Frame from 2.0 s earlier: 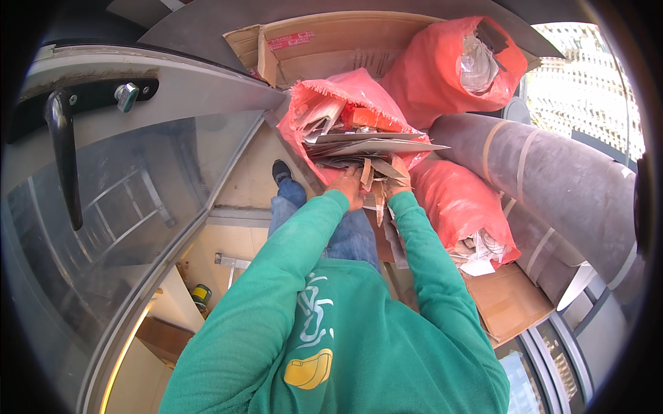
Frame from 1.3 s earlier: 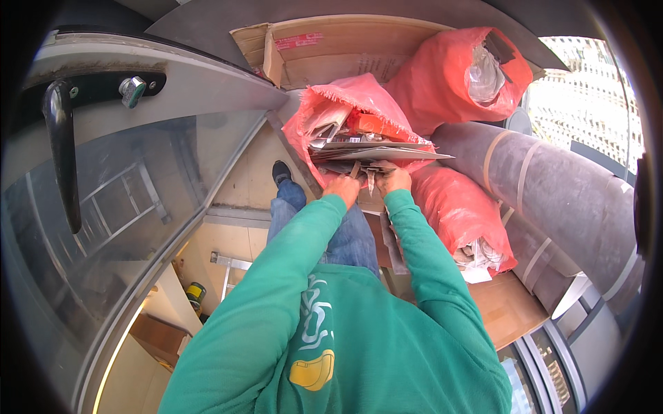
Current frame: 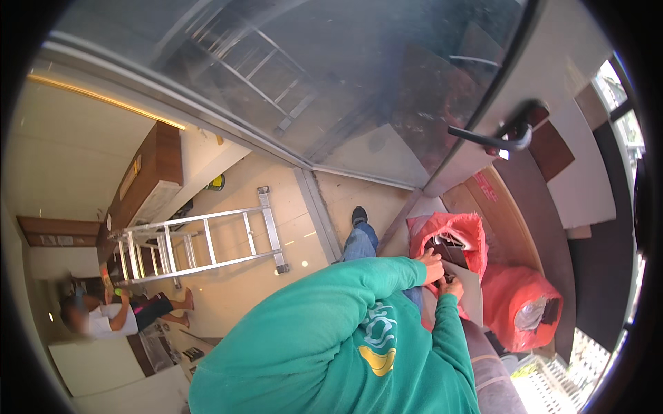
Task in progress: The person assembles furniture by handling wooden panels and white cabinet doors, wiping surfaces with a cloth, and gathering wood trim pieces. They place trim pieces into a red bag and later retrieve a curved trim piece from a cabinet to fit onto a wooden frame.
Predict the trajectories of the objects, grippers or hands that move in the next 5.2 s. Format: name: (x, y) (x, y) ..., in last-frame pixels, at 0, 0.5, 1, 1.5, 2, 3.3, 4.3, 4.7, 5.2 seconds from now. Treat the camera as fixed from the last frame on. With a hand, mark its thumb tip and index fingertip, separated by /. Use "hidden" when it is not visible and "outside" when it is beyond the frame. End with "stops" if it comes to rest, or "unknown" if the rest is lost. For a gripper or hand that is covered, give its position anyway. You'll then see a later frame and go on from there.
left hand: (430, 276)/(432, 274) (318, 226)/(318, 224) (278, 260)/(279, 269) (285, 241)/(301, 241) (254, 261)/(270, 273) (143, 346)/(140, 339) (186, 381)/(186, 382) (162, 365)/(163, 366) (161, 369)/(163, 369)
right hand: (438, 277)/(447, 280) (461, 270)/(466, 276) (396, 193)/(404, 198) (314, 166)/(320, 170) (256, 173)/(263, 176) (152, 343)/(160, 351) (133, 337)/(137, 335) (121, 326)/(123, 325) (114, 350)/(116, 350)

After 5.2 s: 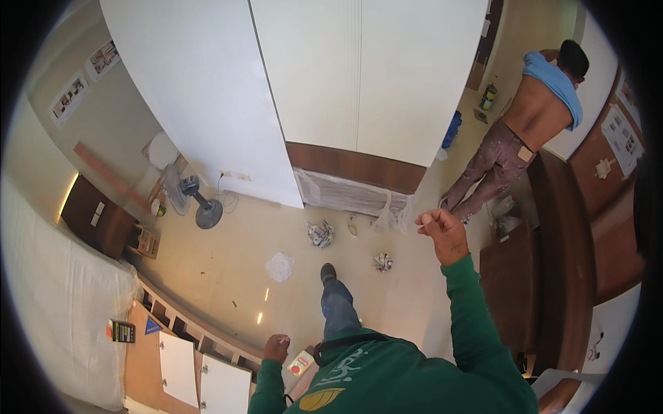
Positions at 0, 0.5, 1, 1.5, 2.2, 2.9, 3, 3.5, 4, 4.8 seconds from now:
white cabinet door with handwriting inside: (416, 78) (416, 78) (427, 85) (444, 81) (507, 145) (503, 141) stops
left hand: (287, 339)/(286, 338) (271, 193)/(268, 194) (267, 178)/(263, 176) (313, 109)/(315, 96) (363, 57)/(370, 52) (325, 76)/(330, 74) (323, 81)/(327, 76) (340, 74)/(335, 50) (284, 130)/(272, 119) (273, 173)/(262, 178)
right hand: (428, 218)/(423, 221) (403, 161)/(382, 167) (398, 162)/(375, 167) (402, 185)/(380, 190) (424, 234)/(418, 237) (370, 187)/(374, 193) (363, 156)/(376, 154) (340, 120)/(360, 111) (388, 119)/(394, 109) (409, 88)/(413, 84)

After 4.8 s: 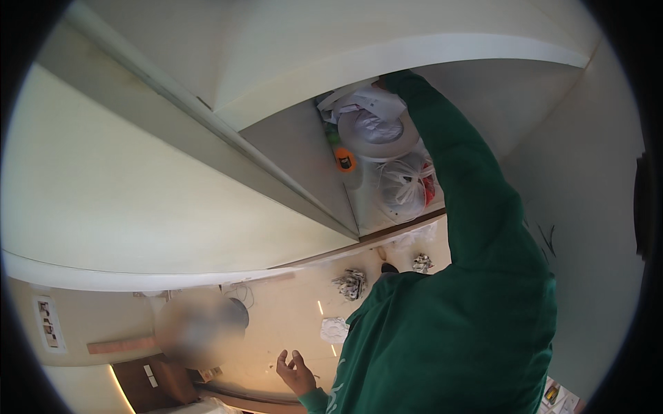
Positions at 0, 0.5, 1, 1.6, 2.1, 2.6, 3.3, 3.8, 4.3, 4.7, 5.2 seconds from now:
white cabinet door with handwriting inside: (585, 217) (585, 217) (585, 217) (585, 217) (585, 217) (585, 217) (555, 193) (429, 256) stops
plain white cabinet door: (135, 197) (135, 197) (135, 197) (135, 197) (95, 180) (140, 280) (126, 353) (123, 375) (108, 314) (126, 324) (126, 324)
white paper sheets: (365, 101) hidden hidden (374, 133) (390, 100) (387, 108) (387, 108) (387, 108) hidden hidden hidden
coil of white edge banding: (375, 129) (373, 150) (402, 146) (372, 142) (377, 136) (377, 136) (377, 136) (377, 136) hidden hidden hidden
roll of brown edge banding: hidden hidden hidden hidden hidden hidden (297, 105) (297, 105) (297, 105) (297, 105) (278, 102)
left hand: (295, 354)/(285, 354) (307, 356)/(297, 358) (309, 350)/(297, 354) (334, 288)/(330, 272) (304, 245)/(319, 214) (314, 338)/(325, 330) outside outside (220, 412)/outside (215, 365)/(213, 376) (212, 363)/(211, 370)
right hand: (372, 89)/(372, 76) (363, 114)/(374, 100) (337, 125)/(344, 117) (367, 87)/(372, 77) (406, 122)/(406, 124) (396, 286)/(402, 284) (435, 303)/(458, 287) (318, 311)/(323, 298) (267, 138)/(277, 124) (292, 112)/(302, 111) (278, 110)/(277, 105)

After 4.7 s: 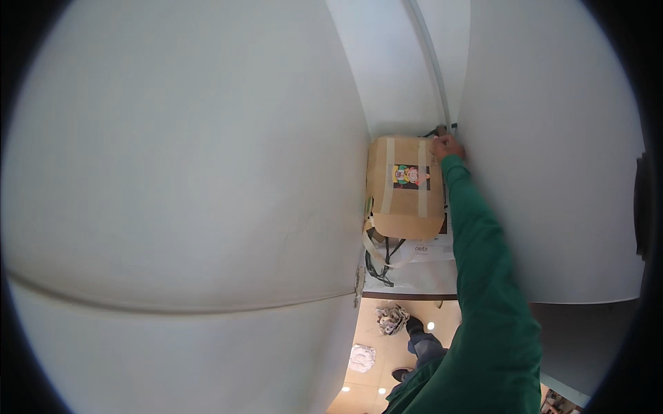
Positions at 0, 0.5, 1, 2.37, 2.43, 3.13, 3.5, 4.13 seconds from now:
plain white cabinet door: (176, 357) (176, 357) (145, 315) (469, 143) (386, 177) (442, 228) stops
roll of brown edge banding: (440, 131) (428, 123) (426, 155) hidden hidden hidden hidden hidden
left hand: (278, 410)/(260, 411) (271, 405)/(260, 404) outside (477, 310)/(454, 318) (506, 310)/(489, 317) (427, 388)/(424, 377) (418, 407)/(418, 403) outside/(416, 412)
right hand: (433, 139)/(440, 141) (424, 131)/(423, 124) (420, 155)/(421, 142) (507, 394)/(512, 380) (517, 370)/(520, 359) (512, 355)/(512, 350) (499, 366)/(499, 364) (484, 360)/(487, 358)

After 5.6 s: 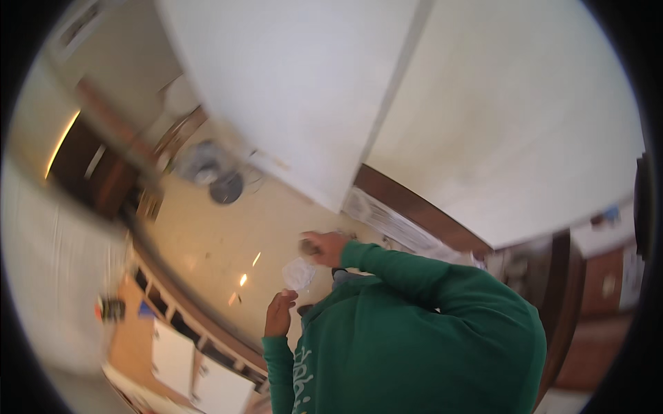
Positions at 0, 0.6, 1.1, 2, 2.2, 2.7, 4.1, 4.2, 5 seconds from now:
white cabinet door with handwriting inside: (559, 155) (559, 155) (524, 185) (562, 277) (561, 281) (558, 304) (558, 304) (558, 304) (561, 277)
roll of brown edge banding: (310, 247) (374, 246) (349, 284) (301, 259) (309, 250) (347, 243) (336, 214) (343, 212) (330, 211)
curved brown trim strip: hidden hidden hidden hidden hidden hidden (582, 216) (589, 261) (534, 313)
left hand: (286, 292)/(294, 293) (367, 248)/(369, 251) (340, 274)/(345, 282) (305, 261)/(299, 270) (315, 253)/(309, 261) (355, 250)/(346, 252) (339, 226)/(331, 219) (346, 223)/(339, 215) (333, 224)/(326, 214)
right hand: (318, 258)/(305, 237) (445, 223)/(437, 220) (466, 224)/(444, 217) (457, 288)/(452, 286) (442, 300)/(436, 299) (484, 187)/(482, 190) (597, 202)/(598, 203) (602, 253)/(607, 251) (557, 313)/(555, 302)

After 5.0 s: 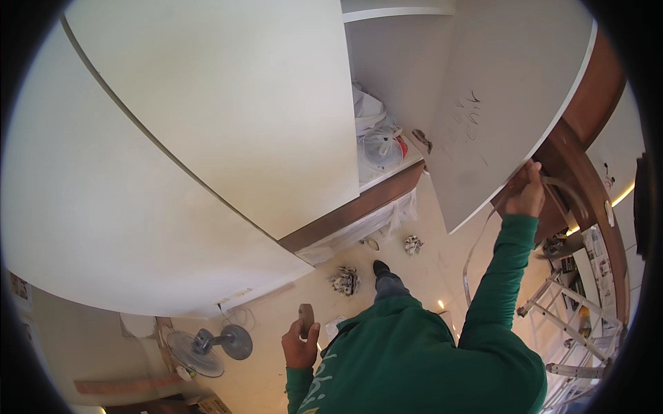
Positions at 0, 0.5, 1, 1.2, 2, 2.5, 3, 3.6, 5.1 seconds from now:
white cabinet door with handwriting inside: (502, 109) (447, 87) (423, 65) (424, 78) hidden hidden hidden hidden hidden
roll of brown edge banding: (306, 320) (294, 320) (308, 325) (320, 311) (312, 387) outside outside outside outside
curved brown trim strip: (521, 184) (441, 162) (381, 132) (374, 132) (252, 304) (227, 411) outside outside outside
left hand: (317, 326)/(306, 322) (304, 325)/(294, 324) (321, 324)/(311, 327) (335, 312)/(321, 313) (331, 381)/(319, 385) outside outside (291, 413)/(306, 401) outside
right hand: (538, 162)/(527, 154) (435, 143)/(436, 135) (383, 114)/(383, 112) (379, 101)/(377, 100) (224, 307)/(229, 305) outside outside outside outside

